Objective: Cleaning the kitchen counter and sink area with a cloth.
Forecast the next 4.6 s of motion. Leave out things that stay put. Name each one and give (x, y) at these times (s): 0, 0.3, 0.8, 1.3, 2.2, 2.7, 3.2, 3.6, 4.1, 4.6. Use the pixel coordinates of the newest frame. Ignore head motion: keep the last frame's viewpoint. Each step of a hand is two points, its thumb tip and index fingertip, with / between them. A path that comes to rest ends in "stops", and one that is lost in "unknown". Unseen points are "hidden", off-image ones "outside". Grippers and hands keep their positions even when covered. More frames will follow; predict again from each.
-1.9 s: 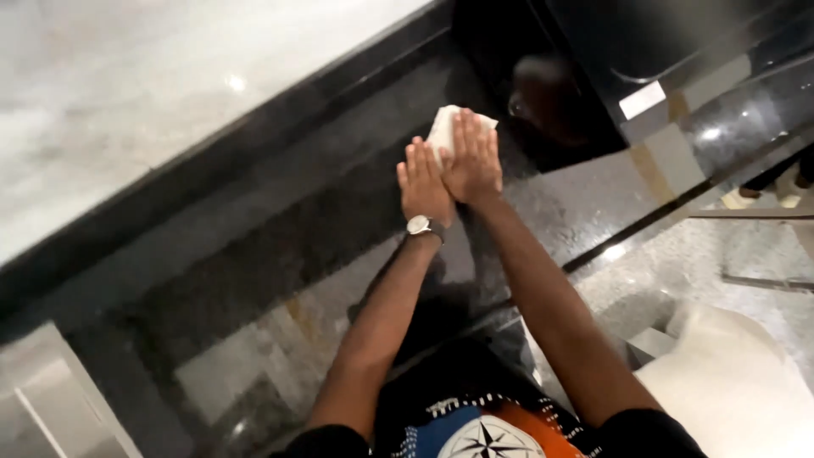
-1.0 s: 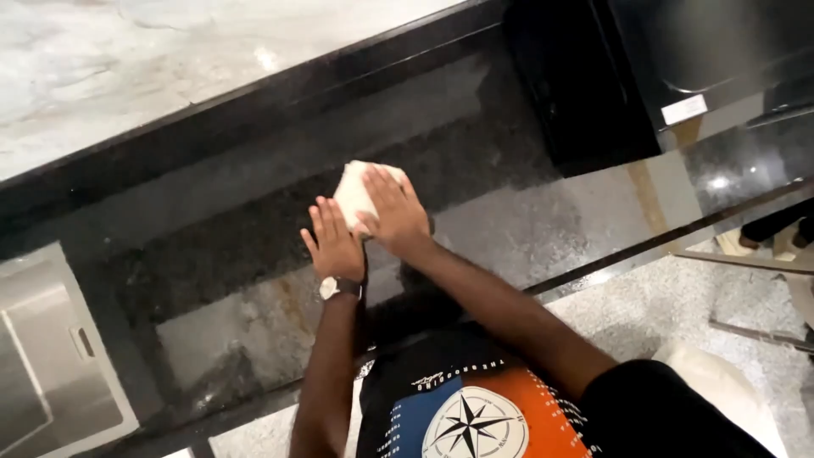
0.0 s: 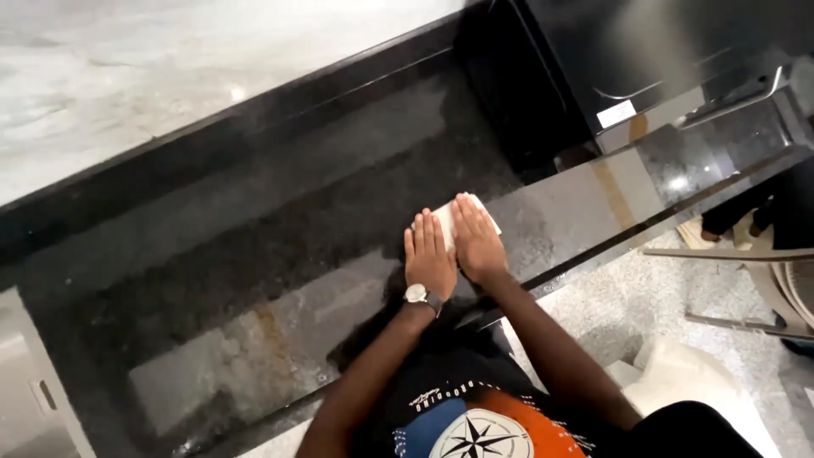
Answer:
white folded cloth: (455, 223) (458, 170) (414, 81) (357, 126) (523, 259) (484, 284) (489, 312) (489, 316) (431, 356) (291, 431)
left hand: (452, 250)/(432, 217) (450, 202)/(440, 161) (401, 114)/(391, 78) (362, 162)/(331, 132) (510, 287)/(512, 246) (469, 313)/(473, 293) (493, 344)/(489, 337) (489, 334)/(479, 323) (428, 371)/(422, 358) (300, 441)/(293, 439)
right hand: (454, 230)/(455, 199) (455, 176)/(462, 147) (408, 88)/(417, 58) (352, 128)/(348, 96) (520, 264)/(540, 239) (491, 301)/(489, 291) (508, 322)/(504, 313) (510, 342)/(500, 322) (446, 379)/(436, 365) outside/(295, 445)

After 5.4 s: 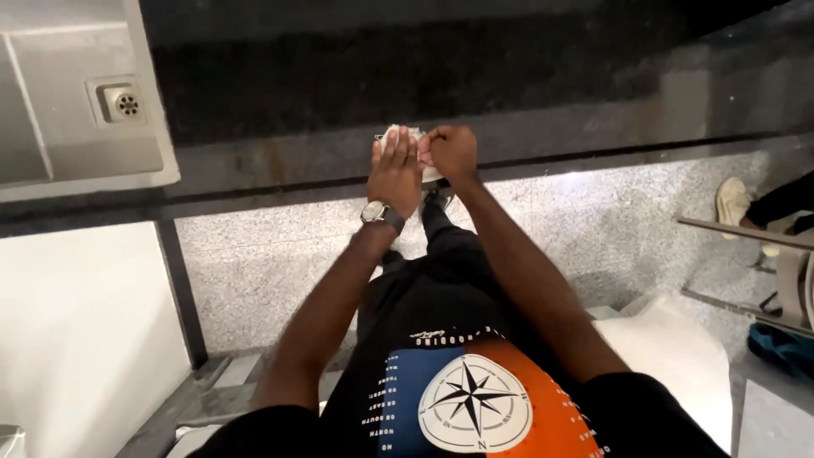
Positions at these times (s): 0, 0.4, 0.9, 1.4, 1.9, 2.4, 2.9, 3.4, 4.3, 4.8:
white folded cloth: (410, 150) (507, 80) (526, 93) (529, 5) outside (478, 69) (555, 56) (577, 8) outside outside
left hand: (421, 165)/(412, 138) (500, 112)/(489, 71) (502, 121)/(512, 78) (507, 61)/(508, 0) (407, 75)/(384, 7) (454, 121)/(451, 79) (544, 91)/(548, 44) (550, 49)/(553, 5) outside outside
right hand: (434, 138)/(423, 143) (508, 113)/(507, 87) (526, 105)/(535, 86) (519, 9)/outside (400, 12)/outside (467, 83)/(485, 41) (591, 48)/(587, 40) (568, 14)/outside outside outside

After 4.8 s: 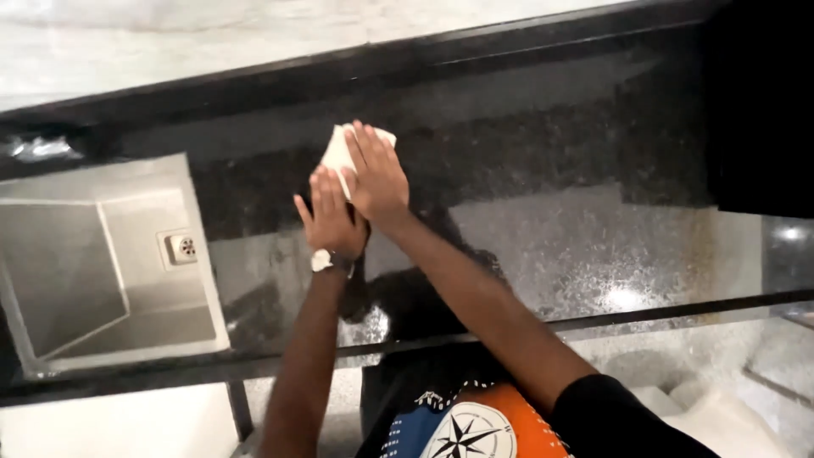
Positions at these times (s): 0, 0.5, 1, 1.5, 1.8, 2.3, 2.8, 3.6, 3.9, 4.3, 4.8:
white folded cloth: (352, 155) (419, 247) (434, 275) (437, 274) (440, 271) (439, 263) (440, 272) (445, 285) (441, 327) (401, 379) (345, 383)
left hand: (355, 199)/(329, 169) (426, 294)/(395, 255) (429, 320)/(414, 293) (421, 295)/(412, 271) (421, 293)/(415, 282) (417, 284)/(411, 271) (416, 291)/(425, 288) (446, 290)/(433, 258) (445, 333)/(427, 302) (402, 386)/(397, 364) (355, 399)/(348, 378)
right hand: (343, 169)/(350, 128) (411, 256)/(421, 219) (451, 304)/(451, 286) (449, 303)/(457, 284) (454, 298)/(458, 282) (457, 286)/(465, 275) (476, 303)/(463, 297) (445, 301)/(444, 266) (444, 344)/(436, 312) (408, 391)/(400, 372) (353, 397)/(344, 389)

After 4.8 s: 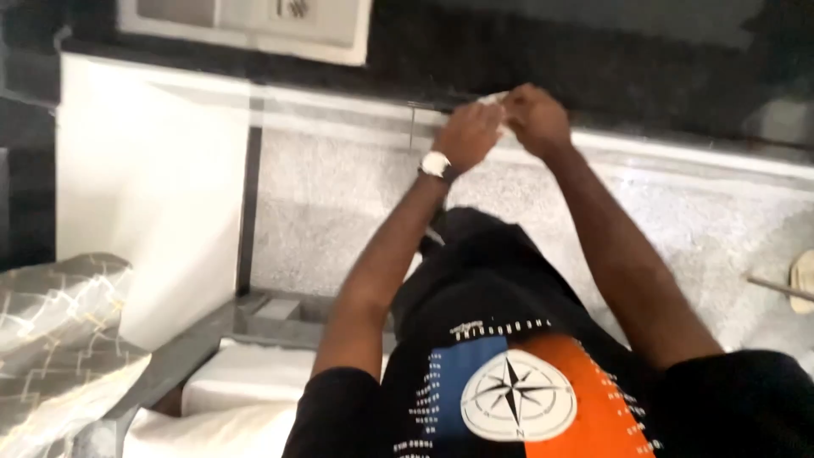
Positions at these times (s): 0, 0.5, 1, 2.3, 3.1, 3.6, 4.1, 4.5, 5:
white folded cloth: (497, 109) (441, 86) outside outside outside outside outside outside outside
left hand: (498, 135)/(496, 113) (437, 126)/(428, 76) (432, 30)/outside outside outside outside outside outside outside
right hand: (502, 126)/(499, 111) (435, 91)/(429, 65) (421, 6)/outside outside outside outside outside outside outside

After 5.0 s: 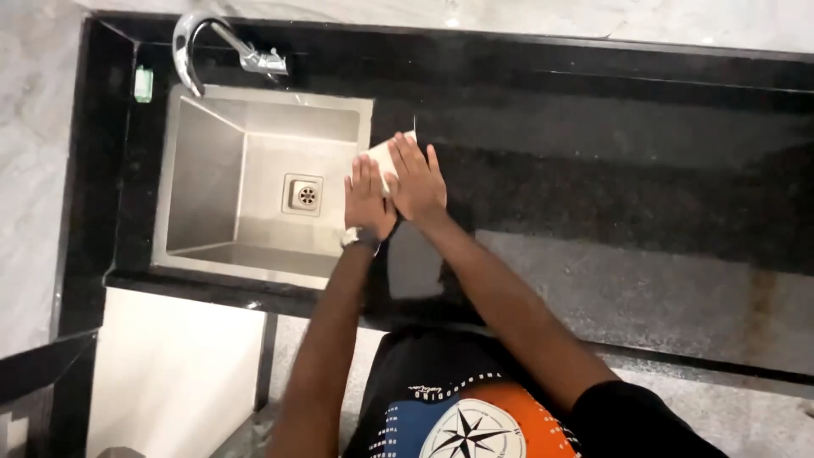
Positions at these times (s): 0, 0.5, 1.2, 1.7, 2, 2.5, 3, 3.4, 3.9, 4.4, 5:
white folded cloth: (387, 160) (380, 269) (428, 297) (407, 319) (352, 342) (303, 328) (255, 303) (201, 295) (131, 281) (110, 267) (128, 240)
left hand: (388, 195)/(368, 159) (390, 298)/(362, 268) (431, 334)/(401, 296) (423, 365)/(398, 333) (387, 388)/(345, 354) (341, 345)/(312, 324) (297, 317)/(263, 305) (243, 307)/(202, 301) (175, 311)/(139, 286) (145, 288)/(114, 263) (160, 255)/(143, 235)
right hand: (386, 175)/(391, 140) (384, 281)/(381, 248) (429, 308)/(428, 273) (415, 338)/(405, 318) (368, 340)/(355, 328) (316, 326)/(301, 309) (266, 320)/(256, 294) (211, 312)/(206, 282) (139, 298)/(127, 272) (114, 287)/(112, 260) (119, 260)/(107, 238)

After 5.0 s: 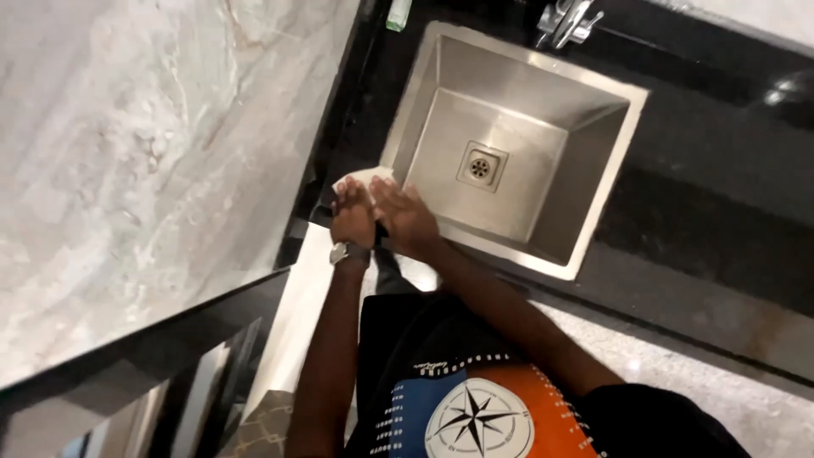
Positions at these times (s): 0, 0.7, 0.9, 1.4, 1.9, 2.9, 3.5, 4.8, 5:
white folded cloth: (365, 188) (377, 119) (387, 98) (436, 22) outside (517, 34) (573, 74) (562, 71) (529, 96)
small green soap bar: (398, 14) (398, 14) (398, 14) outside outside outside stops
left hand: (373, 210)/(358, 184) (381, 148)/(373, 122) (394, 124)/(385, 97) (434, 52)/(435, 25) (456, 28)/(456, 3) (504, 62)/(515, 31) (529, 108)/(552, 76) (527, 137)/(540, 90) (526, 127)/(530, 106)
right hand: (378, 212)/(372, 185) (388, 147)/(383, 119) (396, 122)/(392, 94) (441, 42)/(437, 14) (468, 22)/outside (510, 63)/(532, 32) (573, 100)/(583, 71) (548, 87)/(558, 69) (541, 94)/(538, 87)

